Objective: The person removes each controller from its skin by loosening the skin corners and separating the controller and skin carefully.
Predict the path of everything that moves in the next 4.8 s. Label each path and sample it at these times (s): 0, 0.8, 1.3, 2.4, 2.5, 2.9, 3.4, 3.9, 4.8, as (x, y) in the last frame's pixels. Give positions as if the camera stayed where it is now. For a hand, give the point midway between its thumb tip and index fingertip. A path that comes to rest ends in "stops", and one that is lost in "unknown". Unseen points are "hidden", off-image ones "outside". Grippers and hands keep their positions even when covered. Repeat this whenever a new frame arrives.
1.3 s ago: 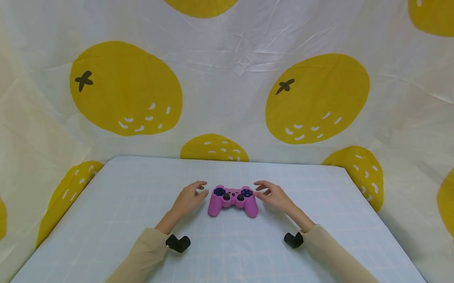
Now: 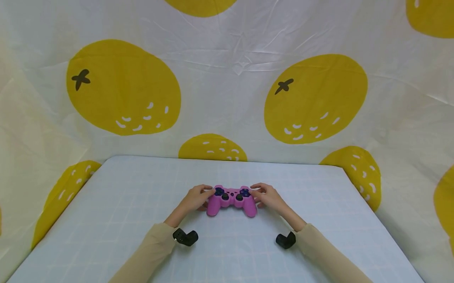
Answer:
dark blue game controller: (232, 197) (232, 196) (231, 195) (231, 189) stops
pink silicone controller skin: (232, 200) (232, 200) (231, 198) (231, 190) stops
left hand: (212, 191) (214, 192) (213, 192) (214, 183) (213, 183) (213, 183) (213, 183) (214, 182) (216, 180)

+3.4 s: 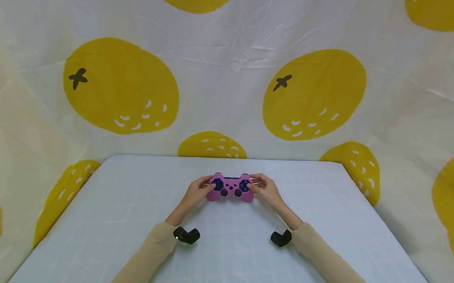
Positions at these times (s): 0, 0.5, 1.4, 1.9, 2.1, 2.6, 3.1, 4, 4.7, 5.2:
right hand: (248, 182) (249, 182) (249, 181) (250, 181) (251, 181) (253, 178) (250, 176) (240, 178) (239, 182) (238, 183)

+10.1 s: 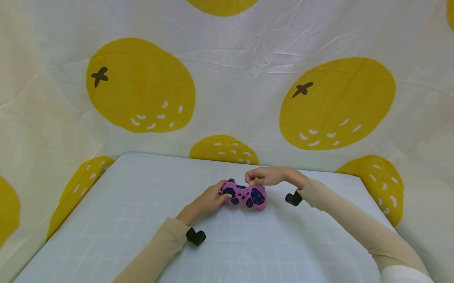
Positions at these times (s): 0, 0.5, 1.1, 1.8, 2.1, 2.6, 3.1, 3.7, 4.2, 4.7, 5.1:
right hand: (251, 187) (253, 191) (253, 186) (252, 186) (254, 187) (256, 187) (259, 188) (263, 194) (264, 198) (267, 204) (268, 207)

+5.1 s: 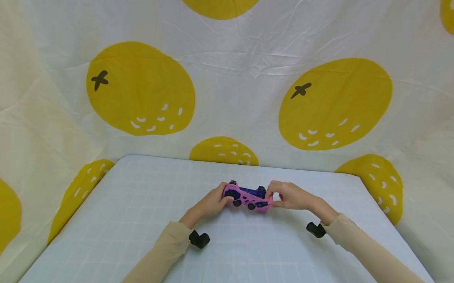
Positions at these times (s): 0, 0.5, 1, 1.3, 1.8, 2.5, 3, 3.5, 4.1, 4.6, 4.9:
right hand: (268, 207) (269, 212) (269, 214) (271, 215) (268, 211) (268, 204) (270, 199) (270, 192) (262, 189) stops

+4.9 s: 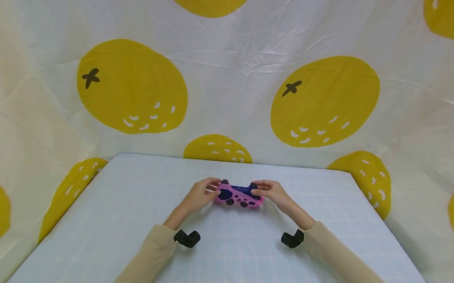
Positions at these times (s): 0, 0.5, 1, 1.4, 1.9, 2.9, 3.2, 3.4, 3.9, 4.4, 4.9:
left hand: (220, 188) (229, 186) (234, 192) (234, 192) (232, 192) (234, 200) stops
right hand: (252, 188) (252, 188) (252, 188) (252, 188) (252, 188) (251, 194) (251, 195) stops

